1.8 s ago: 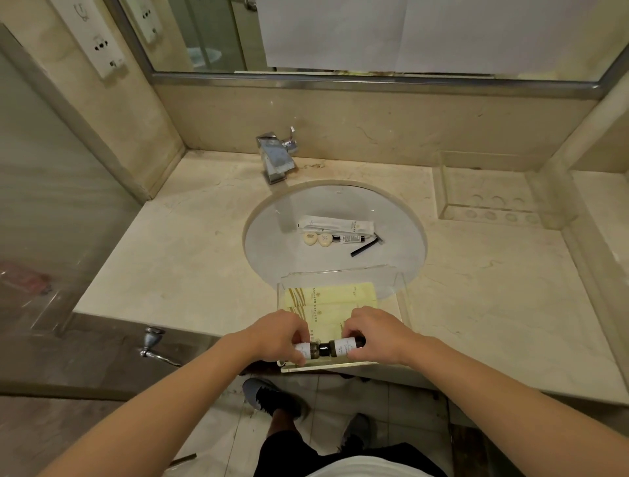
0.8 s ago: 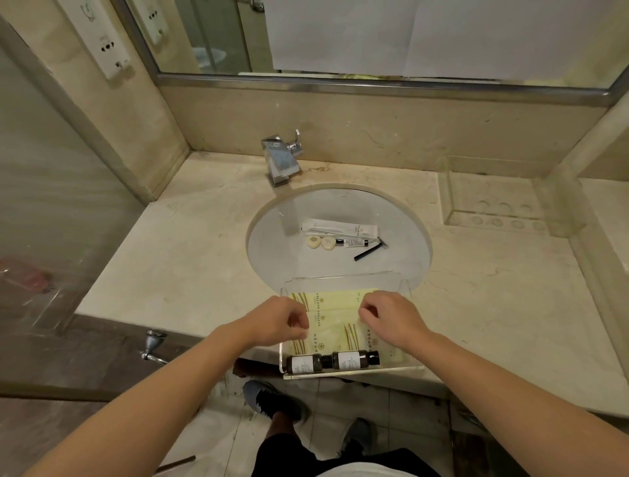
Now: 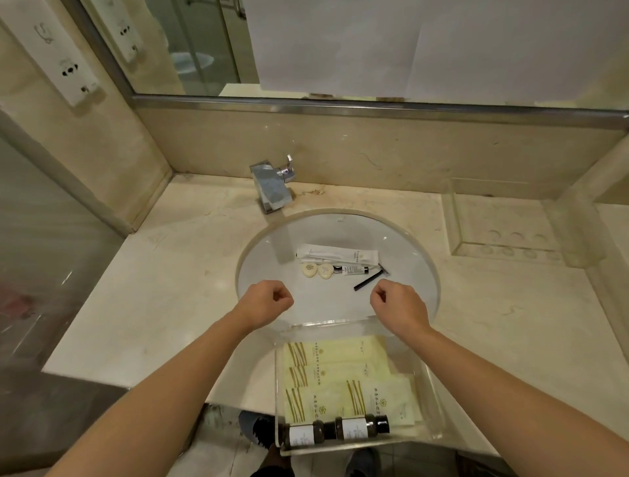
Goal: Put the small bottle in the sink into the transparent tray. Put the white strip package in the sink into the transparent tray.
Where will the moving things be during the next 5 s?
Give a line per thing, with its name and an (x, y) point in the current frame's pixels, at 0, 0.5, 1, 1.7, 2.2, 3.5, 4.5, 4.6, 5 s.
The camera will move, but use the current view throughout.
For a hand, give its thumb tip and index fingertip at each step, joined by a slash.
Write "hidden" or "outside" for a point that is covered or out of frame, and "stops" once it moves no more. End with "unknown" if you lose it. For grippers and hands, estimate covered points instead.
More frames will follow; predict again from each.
white strip packages: (338, 255) (338, 255) (338, 255) (333, 259) (329, 260) (336, 254) (335, 307) (335, 312) (350, 341)
left hand: (289, 299)/(290, 303) (290, 262)/(288, 265) (300, 254)/(298, 253) (304, 265)/(303, 265) (304, 261)/(303, 259) (298, 255)/(296, 243) (287, 320)/(284, 299) (287, 329)/(280, 315) (291, 351)/(292, 353)
right hand: (382, 296)/(379, 306) (361, 277)/(359, 280) (357, 264)/(373, 250) (349, 270)/(363, 265) (360, 278)/(359, 275) (360, 271)/(380, 242) (384, 310)/(384, 312) (387, 315)/(389, 319) (402, 333)/(396, 336)

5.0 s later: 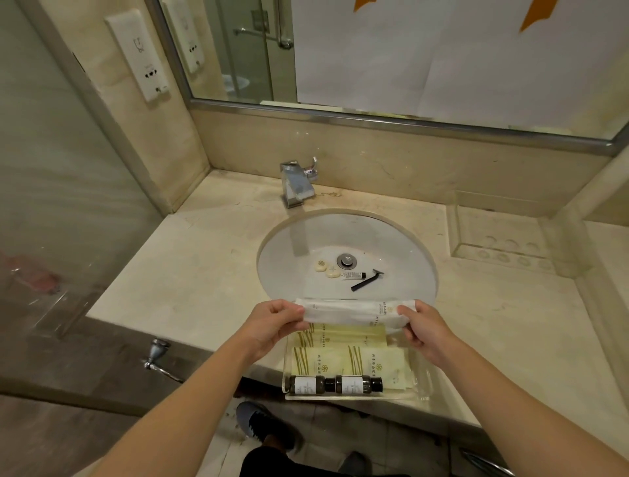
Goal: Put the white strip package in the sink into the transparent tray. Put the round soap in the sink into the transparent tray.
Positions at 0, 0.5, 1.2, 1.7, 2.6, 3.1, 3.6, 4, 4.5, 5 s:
white strip packages: (354, 312) (343, 320) (352, 323) (353, 327) (352, 326) (343, 328) stops
left hand: (303, 311)/(303, 314) (289, 317)/(295, 324) (300, 325)/(303, 333) (299, 322)/(303, 313) (302, 324)/(301, 322) (296, 288)/(292, 290) (297, 266)/(294, 267) (303, 261)/(301, 261) (308, 266)/(313, 254) (312, 275)/(321, 267)
right hand: (400, 311)/(395, 313) (401, 316)/(401, 325) (415, 330)/(412, 329) (419, 337)/(415, 339) (406, 318)/(408, 322) (395, 296)/(394, 299) (370, 275)/(369, 273) (355, 272)/(354, 269) (336, 278)/(339, 268) (325, 276)/(335, 275)

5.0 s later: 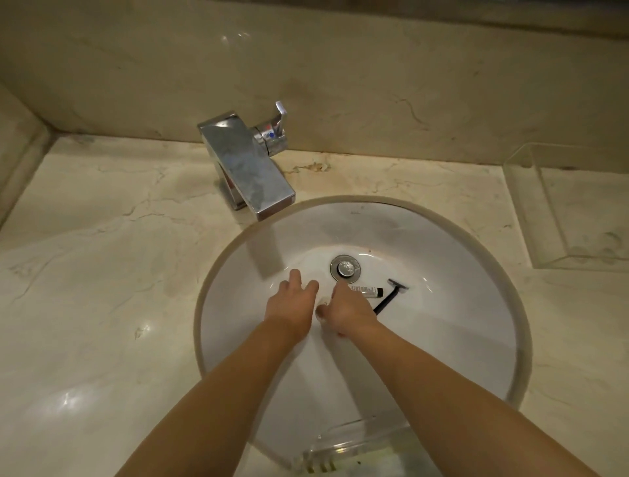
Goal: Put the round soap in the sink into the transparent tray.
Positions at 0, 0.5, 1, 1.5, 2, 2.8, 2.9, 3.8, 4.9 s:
round cream soap: (309, 301) (308, 314) (329, 317) (382, 404) outside outside outside outside outside
round cream soap: (323, 304) (335, 308) (382, 305) (451, 340) (426, 474) outside outside outside outside
left hand: (298, 308)/(309, 289) (298, 303)/(305, 300) (324, 324)/(331, 302) (383, 426)/(382, 389) outside outside outside outside outside
right hand: (320, 307)/(332, 297) (338, 302)/(344, 299) (387, 302)/(381, 311) (457, 351)/(437, 333) (435, 476)/(422, 458) outside outside outside/(402, 469) (437, 474)/outside

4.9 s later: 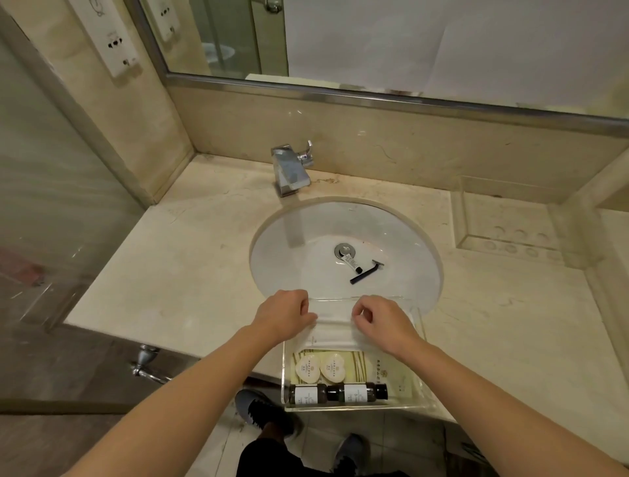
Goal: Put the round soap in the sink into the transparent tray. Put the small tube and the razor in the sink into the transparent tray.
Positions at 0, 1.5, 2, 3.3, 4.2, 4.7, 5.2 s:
small white tube with black cap: (352, 263) (353, 263) (359, 266) (374, 264) (379, 351) (389, 366) (397, 371)
dark disposable razor: (366, 273) (364, 276) (384, 287) (418, 286) (386, 360) (386, 372) (392, 379)
left hand: (313, 314)/(303, 315) (341, 263)/(352, 255) (350, 264)/(349, 269) (366, 266)/(368, 259) (361, 350)/(364, 343) (369, 359)/(374, 357) (382, 363)/(377, 358)
right hand: (359, 316)/(353, 319) (367, 281)/(365, 270) (385, 285)/(379, 279) (419, 283)/(413, 275) (406, 359)/(403, 358) (408, 369)/(414, 365) (404, 380)/(421, 366)

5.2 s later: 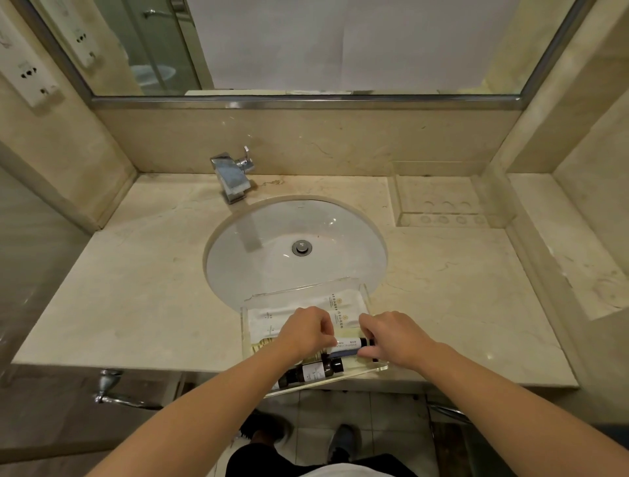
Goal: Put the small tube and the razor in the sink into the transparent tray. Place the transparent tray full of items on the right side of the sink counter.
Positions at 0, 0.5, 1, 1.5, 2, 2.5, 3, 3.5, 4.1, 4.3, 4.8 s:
small dark bottle with white label: (284, 379) (284, 379) (284, 379) (284, 379) (271, 371) (250, 319) (289, 296) (358, 279) (410, 263) (411, 253) (392, 244)
small dark bottle with white label: (318, 370) (318, 370) (318, 370) (318, 370) (317, 365) (292, 329) (330, 312) (395, 295) (445, 285) (445, 273) (424, 259)
white strip packages: (303, 310) (303, 310) (303, 310) (303, 310) (308, 309) (298, 272) (340, 258) (417, 243) (474, 236) (471, 226) (446, 208)
round cream soap: (269, 359) (269, 359) (269, 359) (269, 359) (268, 348) (256, 301) (296, 280) (360, 265) (413, 251) (414, 242) (392, 233)
round cream soap: (293, 355) (293, 355) (293, 355) (293, 355) (292, 346) (277, 306) (316, 288) (378, 273) (430, 262) (430, 252) (407, 240)
small white tube with black cap: (349, 344) (357, 342) (354, 341) (354, 341) (355, 338) (334, 319) (373, 307) (444, 293) (490, 287) (489, 273) (465, 254)
dark disposable razor: (349, 353) (353, 350) (350, 350) (349, 351) (349, 349) (327, 328) (365, 316) (426, 302) (473, 296) (472, 283) (449, 265)
transparent tray: (312, 335) (312, 335) (312, 335) (312, 335) (313, 332) (300, 299) (338, 285) (403, 272) (453, 264) (452, 253) (428, 238)
clear acrylic case with round recesses: (442, 196) (442, 196) (442, 196) (442, 196) (442, 196) (442, 196) (442, 196) (442, 196) (442, 196) (442, 196) (430, 209)
left hand: (335, 339)/(331, 336) (346, 342)/(331, 336) (338, 323)/(323, 324) (242, 310)/(227, 301) (240, 318)/(246, 326) (244, 269)/(246, 274) (285, 250)/(289, 255) (348, 238)/(354, 247) (418, 229)/(407, 230) (414, 227)/(407, 230) (391, 226)/(380, 221)
right hand: (357, 351)/(370, 335) (362, 345)/(366, 325) (356, 335)/(369, 322) (371, 303)/(373, 312) (375, 300)/(372, 312) (367, 289)/(361, 300) (407, 284)/(401, 294) (471, 271)/(468, 281) (515, 277)/(506, 284) (509, 272)/(498, 272) (480, 250)/(471, 250)

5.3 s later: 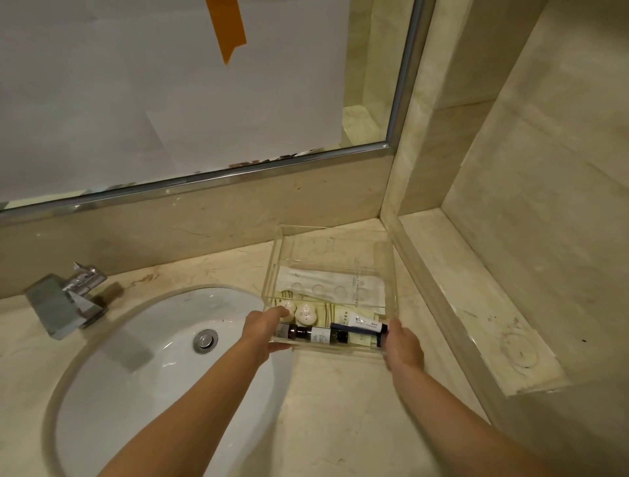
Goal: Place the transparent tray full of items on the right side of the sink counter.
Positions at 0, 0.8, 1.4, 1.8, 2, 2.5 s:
small dark bottle with white label: (285, 331) (293, 333) (300, 312) (306, 295) (319, 286) (318, 280)
small dark bottle with white label: (324, 335) (330, 336) (329, 315) (345, 291) (355, 277) (354, 272)
white strip packages: (330, 287) (332, 287) (333, 270) (336, 250) (338, 240) (337, 235)
round cream soap: (286, 311) (288, 310) (293, 293) (303, 278) (310, 270) (311, 265)
round cream soap: (306, 314) (309, 315) (310, 297) (323, 279) (330, 268) (330, 263)
small white tube with black cap: (366, 323) (368, 322) (366, 304) (378, 274) (380, 257) (379, 253)
dark disposable razor: (357, 330) (360, 330) (359, 310) (372, 281) (376, 265) (375, 260)
transparent tray: (328, 310) (331, 310) (331, 291) (342, 269) (345, 258) (344, 254)
clear acrylic case with round recesses: (332, 269) (333, 269) (333, 268) (340, 259) (341, 252) (341, 247)
left hand: (289, 315)/(278, 317) (299, 310)/(275, 315) (290, 296)/(268, 296) (302, 284)/(297, 284) (315, 278)/(312, 277) (308, 259)/(306, 261)
right hand: (395, 320)/(379, 337) (398, 331)/(383, 342) (392, 314)/(380, 323) (383, 286)/(380, 288) (382, 273)/(386, 272) (372, 271)/(374, 267)

